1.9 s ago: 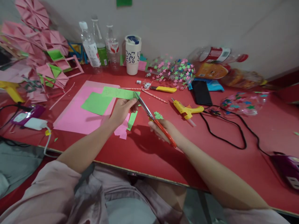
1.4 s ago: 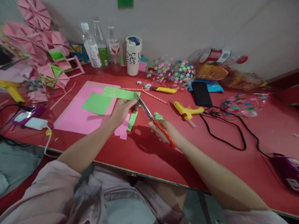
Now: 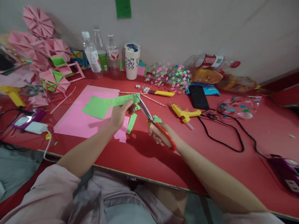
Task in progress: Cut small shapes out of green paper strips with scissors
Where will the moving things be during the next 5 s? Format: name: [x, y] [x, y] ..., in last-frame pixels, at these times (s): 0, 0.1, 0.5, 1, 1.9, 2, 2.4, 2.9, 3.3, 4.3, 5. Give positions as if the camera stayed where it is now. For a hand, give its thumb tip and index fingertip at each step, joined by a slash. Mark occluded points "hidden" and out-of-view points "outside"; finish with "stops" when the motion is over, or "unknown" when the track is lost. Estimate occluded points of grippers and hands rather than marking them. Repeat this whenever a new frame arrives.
red-handled scissors: [155, 124] [155, 124] [150, 127] [148, 127] [149, 126] [150, 125] [152, 125] [152, 124] [152, 125] [153, 123] [153, 123]
long green paper strip: [121, 100] [123, 101] [125, 108] [126, 109] [126, 107] [124, 105] [116, 91] [119, 86] [118, 85] [123, 86] [125, 83]
left hand: [131, 99]/[133, 107] [132, 99]/[134, 109] [133, 103]/[137, 114] [134, 103]/[138, 114] [134, 102]/[136, 113] [133, 101]/[137, 111] [127, 96]/[126, 100] [130, 98]/[130, 99] stops
right hand: [146, 123]/[152, 134] [146, 123]/[151, 135] [143, 126]/[144, 137] [143, 126]/[142, 137] [142, 125]/[145, 136] [143, 124]/[146, 136] [143, 125]/[150, 136] [143, 125]/[151, 134] [143, 128]/[149, 135] [144, 124]/[152, 134] [144, 124]/[153, 134]

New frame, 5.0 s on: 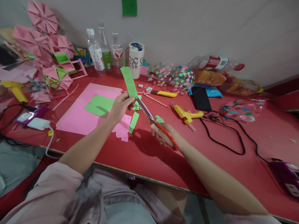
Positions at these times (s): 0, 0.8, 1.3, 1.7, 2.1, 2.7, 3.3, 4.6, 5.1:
long green paper strip: [129, 82] [132, 82] [132, 82] [132, 83] [131, 82] [124, 89] [125, 91] [137, 84] [144, 86]

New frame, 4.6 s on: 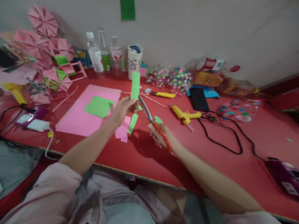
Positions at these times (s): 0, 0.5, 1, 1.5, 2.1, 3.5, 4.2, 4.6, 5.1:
long green paper strip: [135, 86] [143, 87] [145, 91] [145, 91] [145, 91] [144, 93] [143, 85] [139, 85] [138, 85]

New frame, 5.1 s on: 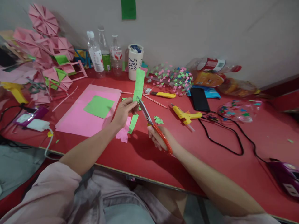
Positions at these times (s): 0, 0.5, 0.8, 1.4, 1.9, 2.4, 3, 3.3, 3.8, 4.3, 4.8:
long green paper strip: [139, 85] [140, 86] [140, 85] [143, 85] [147, 98] [145, 104] [144, 104] [145, 105] [144, 107] [143, 107] [141, 108]
left hand: [137, 102]/[136, 107] [138, 102]/[136, 108] [138, 101]/[135, 107] [134, 101]/[133, 105] [133, 97]/[132, 102] [131, 98]/[130, 103] [132, 98]/[131, 102] [132, 99]/[131, 104] stops

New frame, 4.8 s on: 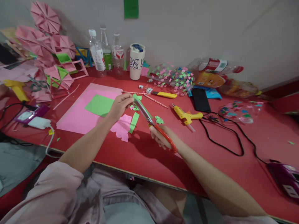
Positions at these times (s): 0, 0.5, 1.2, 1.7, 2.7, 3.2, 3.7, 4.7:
long green paper strip: [143, 107] [143, 107] [142, 106] [149, 96] [150, 99] [152, 100] [142, 108] [136, 105]

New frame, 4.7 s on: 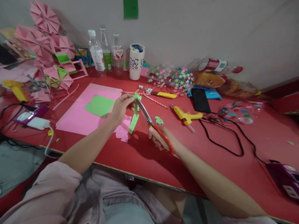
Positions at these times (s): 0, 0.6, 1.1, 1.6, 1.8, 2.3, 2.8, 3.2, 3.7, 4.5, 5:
red-handled scissors: [153, 125] [154, 124] [154, 125] [154, 124] [154, 124] [154, 124] [153, 126] [152, 126] [151, 126] [156, 123] [170, 114]
long green paper strip: [136, 106] [134, 106] [134, 107] [135, 107] [135, 107] [137, 107] [141, 107] [141, 110] [141, 108] [142, 108] [149, 112]
left hand: [134, 99]/[133, 102] [133, 98]/[133, 101] [135, 100]/[134, 103] [135, 100]/[134, 103] [134, 100]/[134, 103] [134, 100]/[134, 102] [136, 100]/[135, 102] [136, 102]/[133, 104] [137, 102]/[134, 103] [136, 101]/[133, 102] [142, 107]/[138, 109]
right hand: [147, 127]/[152, 137] [146, 125]/[153, 135] [147, 125]/[153, 136] [147, 125]/[153, 135] [147, 124]/[153, 135] [147, 126]/[152, 136] [147, 126]/[151, 137] [146, 126]/[151, 137] [146, 126]/[151, 137] [149, 123]/[152, 133] [158, 116]/[161, 122]

